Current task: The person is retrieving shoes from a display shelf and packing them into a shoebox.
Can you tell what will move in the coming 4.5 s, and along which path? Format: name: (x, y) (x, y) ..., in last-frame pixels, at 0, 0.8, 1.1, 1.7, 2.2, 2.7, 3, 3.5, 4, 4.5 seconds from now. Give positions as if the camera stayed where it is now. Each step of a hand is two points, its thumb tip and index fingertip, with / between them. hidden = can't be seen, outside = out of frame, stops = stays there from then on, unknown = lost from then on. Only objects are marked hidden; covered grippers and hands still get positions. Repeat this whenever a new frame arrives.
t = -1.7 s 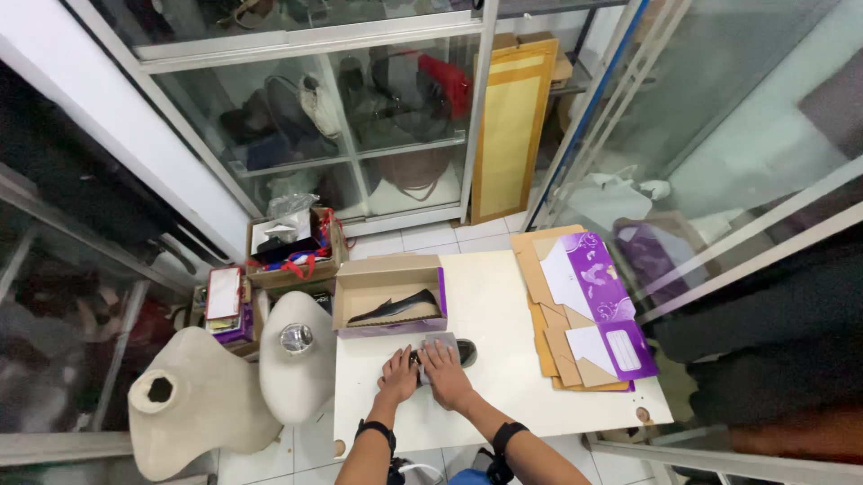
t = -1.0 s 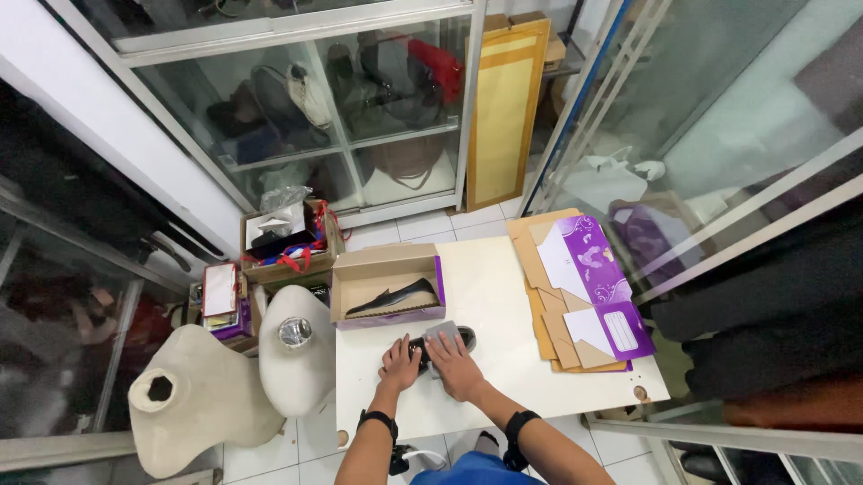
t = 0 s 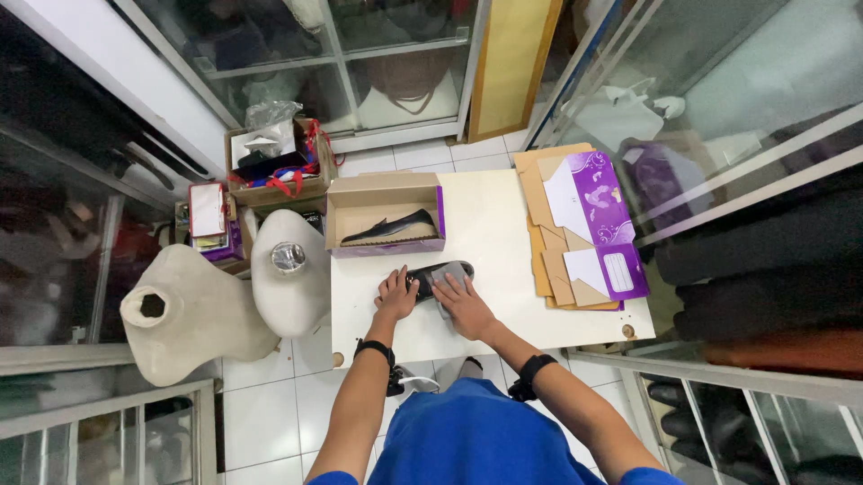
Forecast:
black loafer: (433, 280) (431, 280) (438, 282) (448, 290) (454, 298) (426, 223) (399, 214) (390, 199) (375, 208) (375, 208)
grey cleaning cloth: (449, 283) (443, 288) (467, 324) (508, 273) stops
purple shoebox: (386, 218) (386, 218) (386, 218) (386, 218) (386, 218) (386, 218) (380, 198) (372, 185) (359, 197) (361, 203)
left hand: (418, 282)/(405, 266) (415, 285)/(402, 267) (417, 287)/(404, 269) (432, 329)/(420, 286) (445, 318)/(436, 283) (365, 230)/(363, 217) (355, 216)/(347, 205) (357, 224)/(342, 190) (317, 220)/(318, 210) (328, 228)/(321, 215)
right hand: (455, 313)/(435, 286) (442, 317)/(431, 276) (472, 325)/(448, 307) (498, 309)/(518, 283) (448, 324)/(443, 280) (428, 212)/(435, 205) (426, 189)/(419, 195) (402, 185)/(399, 206) (423, 191)/(423, 185) (430, 194)/(433, 171)

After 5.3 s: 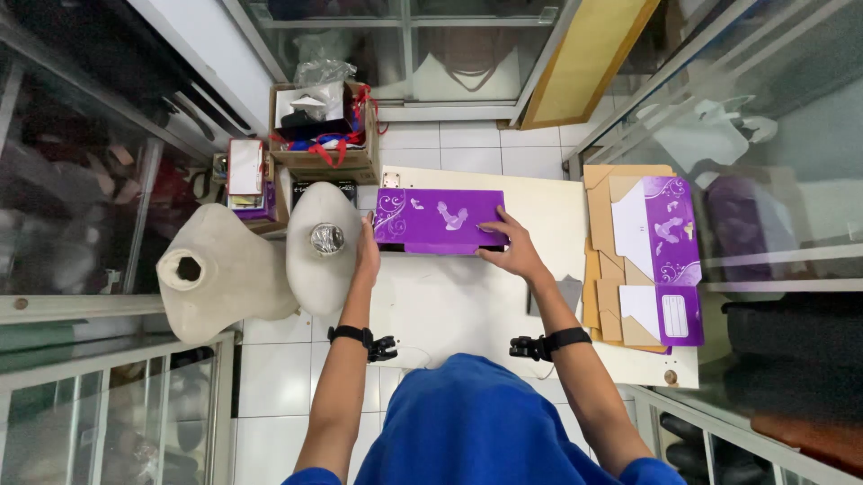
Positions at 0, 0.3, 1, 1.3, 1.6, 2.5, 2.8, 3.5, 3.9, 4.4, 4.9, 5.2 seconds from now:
left hand: (363, 219)/(371, 212) (391, 225)/(383, 216) (403, 232)/(387, 215) (416, 254)/(385, 215) (406, 250)/(377, 217) (403, 238)/(385, 226) (419, 250)/(389, 225) (420, 243)/(393, 222) (420, 243)/(389, 220) (423, 251)/(422, 241) (423, 224)/(415, 209) (420, 213)/(391, 197)
right hand: (476, 255)/(480, 225) (476, 258)/(472, 230) (468, 252)/(477, 229) (470, 249)/(480, 226) (470, 250)/(480, 226) (469, 248)/(479, 228) (472, 246)/(481, 227) (473, 246)/(482, 231) (474, 254)/(480, 238) (474, 248)/(474, 241) (493, 223)/(510, 210) (509, 212)/(511, 213)

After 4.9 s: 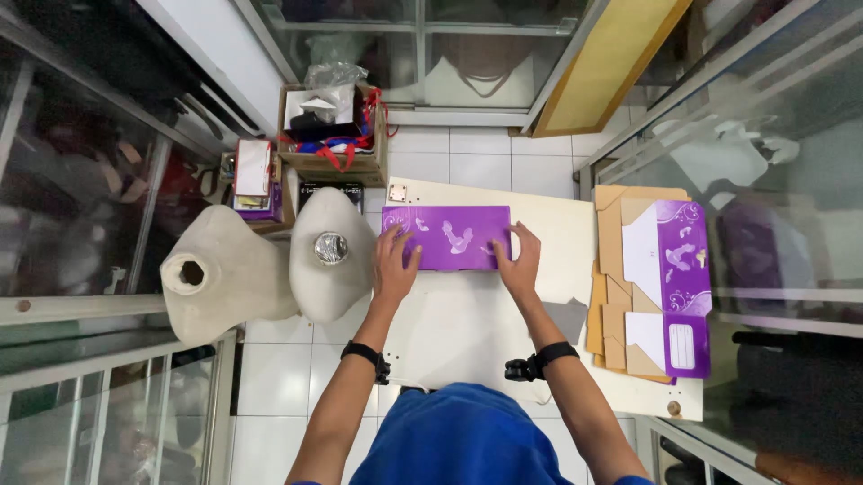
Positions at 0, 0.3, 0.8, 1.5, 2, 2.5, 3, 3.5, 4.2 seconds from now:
purple shoebox: (446, 238) (452, 239) (444, 252) (485, 297) (572, 382) outside outside outside hidden
left hand: (419, 249)/(410, 232) (416, 236)/(385, 219) (397, 253)/(377, 234) (414, 294)/(405, 265) (508, 364)/(493, 303) outside outside outside unknown
right hand: (492, 243)/(509, 228) (508, 231)/(509, 228) (508, 237)/(506, 220) (561, 299)/(567, 272) (660, 428)/(655, 388) outside outside outside unknown

